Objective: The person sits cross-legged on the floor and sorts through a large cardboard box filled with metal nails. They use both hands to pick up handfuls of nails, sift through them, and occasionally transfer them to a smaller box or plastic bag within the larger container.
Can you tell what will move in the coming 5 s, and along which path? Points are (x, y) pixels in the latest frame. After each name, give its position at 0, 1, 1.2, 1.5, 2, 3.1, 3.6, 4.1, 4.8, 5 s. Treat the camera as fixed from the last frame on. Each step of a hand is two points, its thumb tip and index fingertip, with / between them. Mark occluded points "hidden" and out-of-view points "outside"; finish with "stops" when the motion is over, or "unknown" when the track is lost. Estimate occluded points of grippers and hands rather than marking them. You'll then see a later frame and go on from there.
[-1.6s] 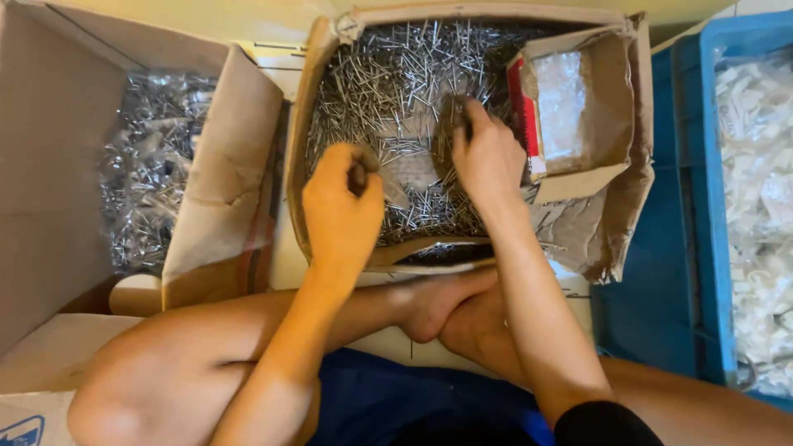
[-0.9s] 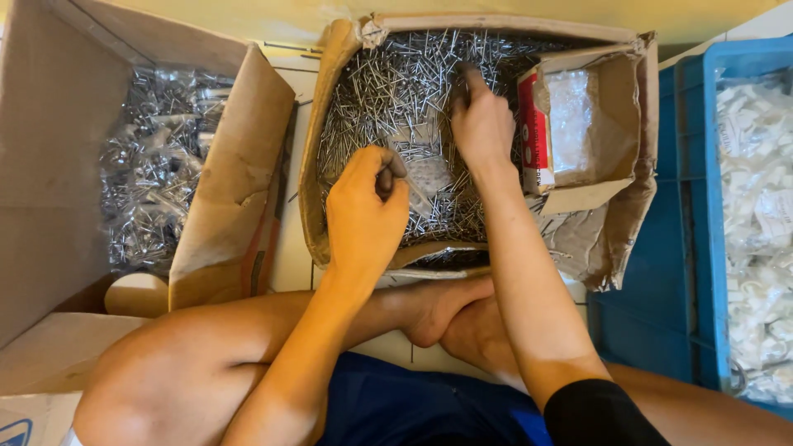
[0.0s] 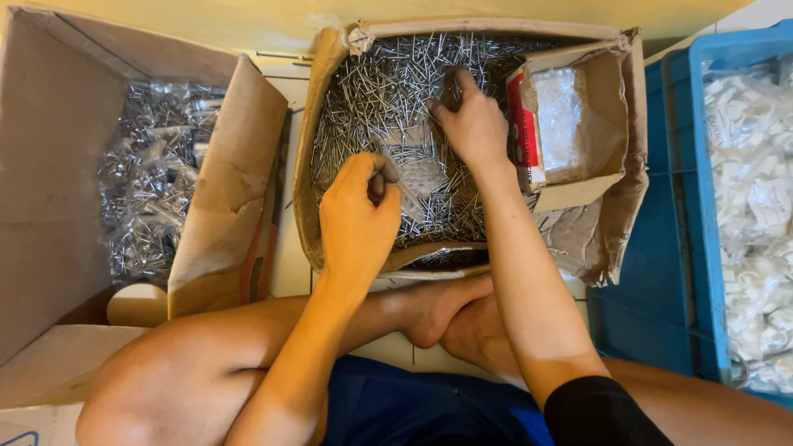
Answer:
small clear plastic bag: (405, 196) (405, 196) (404, 196) (407, 197) (428, 203) (422, 184) (426, 181) (425, 183) (434, 197) (436, 198)
left hand: (384, 191)/(392, 184) (390, 187)/(392, 180) (389, 186)/(391, 180) (390, 187)/(392, 180) (409, 201)/(415, 193) (396, 199)/(401, 185) (391, 188)/(412, 190) (403, 190)/(415, 179) (418, 213)/(431, 198) (427, 213)/(436, 196)
right hand: (429, 105)/(446, 79) (430, 132)/(436, 117) (453, 121)/(452, 109) (457, 132)/(454, 125) (444, 228)/(455, 195) (456, 209)/(460, 198) (444, 225)/(445, 211) (448, 229)/(453, 214) (455, 206)/(457, 191) (453, 205)/(450, 187)

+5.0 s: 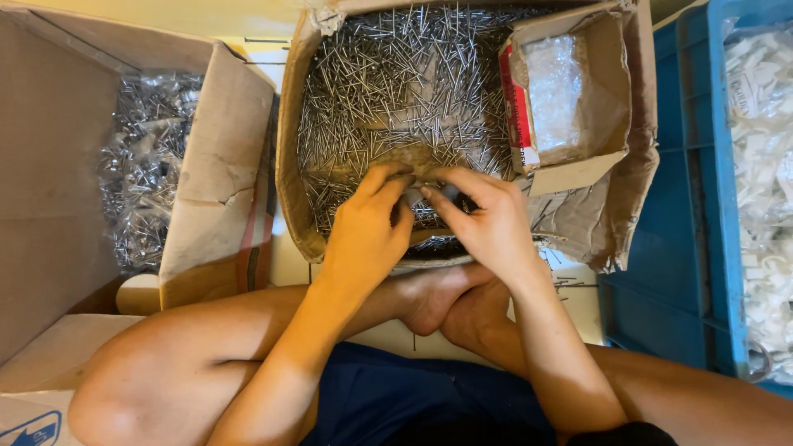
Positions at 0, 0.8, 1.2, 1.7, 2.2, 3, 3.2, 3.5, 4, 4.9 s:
small clear plastic bag: (413, 186) (408, 175) (403, 179) (417, 189) (416, 191) (398, 172) (399, 171) (404, 181) (415, 198) (400, 182)
left hand: (403, 201)/(413, 184) (390, 198)/(400, 173) (388, 198)/(400, 173) (404, 206)/(418, 183) (406, 206)/(418, 179) (380, 193)/(394, 166) (382, 193)/(396, 168) (385, 200)/(400, 176) (403, 210)/(418, 185) (385, 200)/(398, 172)
right hand: (429, 193)/(424, 174) (439, 187)/(477, 170) (445, 186)/(459, 174) (452, 169)/(452, 165) (431, 184)/(430, 172) (431, 212)/(463, 210) (435, 213)/(465, 211) (445, 185)/(443, 177) (430, 195)/(425, 183) (449, 209)/(464, 203)

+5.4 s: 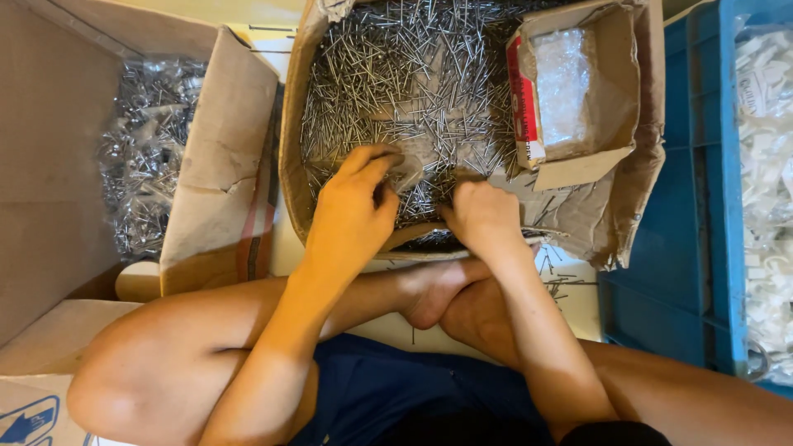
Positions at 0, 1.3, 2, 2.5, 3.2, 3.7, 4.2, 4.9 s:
small clear plastic bag: (404, 171) (425, 190) (430, 193) (431, 193) (432, 193) (397, 179) (405, 182) (426, 189)
left hand: (386, 188)/(403, 162) (408, 207)/(425, 182) (412, 208)/(430, 187) (414, 208)/(431, 187) (414, 210)/(431, 188) (390, 190)/(413, 176) (392, 196)/(412, 182) (409, 202)/(427, 185)
right hand: (443, 210)/(467, 206) (462, 188)/(465, 174) (460, 190)/(463, 182) (449, 190)/(454, 180) (450, 189)/(451, 178) (441, 208)/(467, 201) (439, 219)/(450, 212) (473, 174)/(472, 159)

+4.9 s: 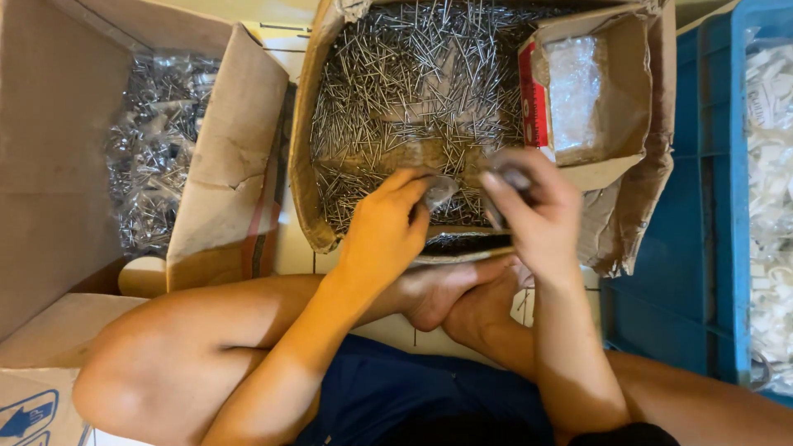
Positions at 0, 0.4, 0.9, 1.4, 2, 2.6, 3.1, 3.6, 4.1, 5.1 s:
right hand: (487, 178)/(486, 163) (448, 196)/(441, 171) (448, 179)/(476, 159) (459, 167)/(458, 159) (461, 175)/(457, 157) (459, 179)/(467, 159) (462, 176)/(471, 164) (529, 190)/(522, 180) (468, 166)/(477, 155) (460, 205)/(458, 189)

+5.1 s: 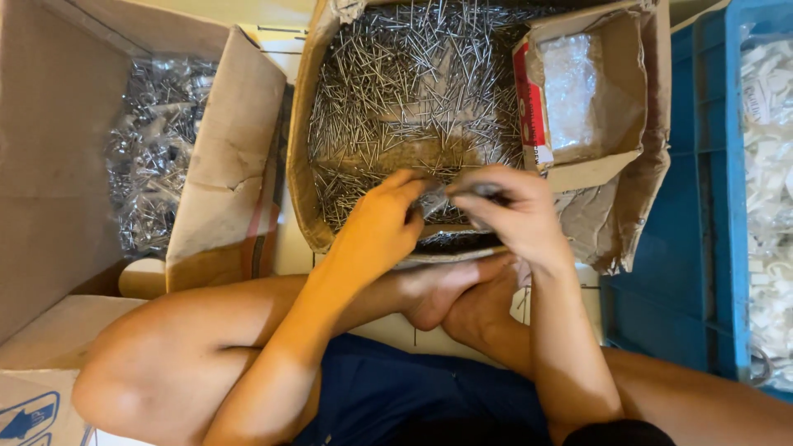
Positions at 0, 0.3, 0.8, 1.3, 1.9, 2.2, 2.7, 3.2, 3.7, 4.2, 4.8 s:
small clear plastic bag: (431, 197) (425, 191) (403, 175) (424, 182) (435, 188) (426, 184) (396, 164) (399, 169) (432, 188) (424, 176) (403, 168)
steel nail: hidden hidden hidden (495, 167) (488, 188) hidden hidden hidden hidden hidden hidden
left hand: (421, 211)/(436, 189) (413, 208)/(429, 183) (390, 190)/(408, 163) (413, 200)/(429, 173) (423, 205)/(438, 178) (414, 202)/(429, 174) (382, 184)/(395, 153) (383, 188)/(402, 157) (417, 206)/(437, 179) (409, 193)/(426, 170) (385, 180)/(408, 162)
right hand: (457, 201)/(455, 186) (454, 188)/(458, 176) (442, 211)/(450, 202) (473, 179)/(475, 167) (475, 192)/(479, 173) (464, 182)/(472, 159) (429, 216)/(440, 192) (434, 216)/(436, 201) (465, 171)/(467, 161) (456, 172)/(453, 162) (444, 205)/(452, 200)

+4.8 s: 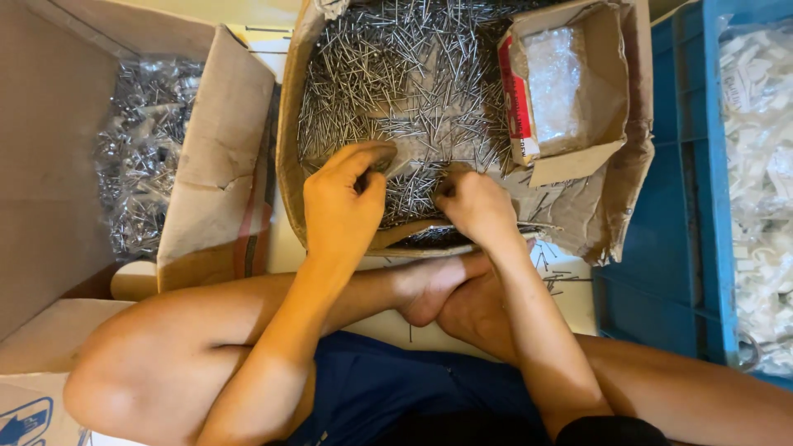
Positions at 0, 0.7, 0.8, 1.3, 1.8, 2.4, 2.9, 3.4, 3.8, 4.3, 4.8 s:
small clear plastic bag: (390, 161) (428, 188) (431, 188) (426, 183) (419, 183) (422, 193) (414, 184) (411, 191) (426, 198) hidden hidden
steel nail: hidden (493, 158) (496, 163) (463, 178) hidden hidden hidden hidden hidden hidden hidden
left hand: (373, 173)/(395, 154) (415, 201)/(432, 180) (416, 205)/(435, 181) (416, 199)/(431, 174) (407, 199)/(423, 177) (411, 214)/(424, 191) (407, 205)/(420, 179) (407, 205)/(417, 183) (411, 220)/(428, 202) (413, 243)/(420, 237) (404, 243)/(414, 238)
right hand: (434, 199)/(442, 195) (490, 163)/(489, 153) (489, 167)/(490, 156) (455, 185)/(460, 169) (454, 161)/(463, 147) (427, 139)/(435, 128) (455, 213)/(448, 199) (415, 198)/(402, 185) (408, 142)/(406, 127) (351, 122)/(346, 109) (341, 122)/(345, 108)

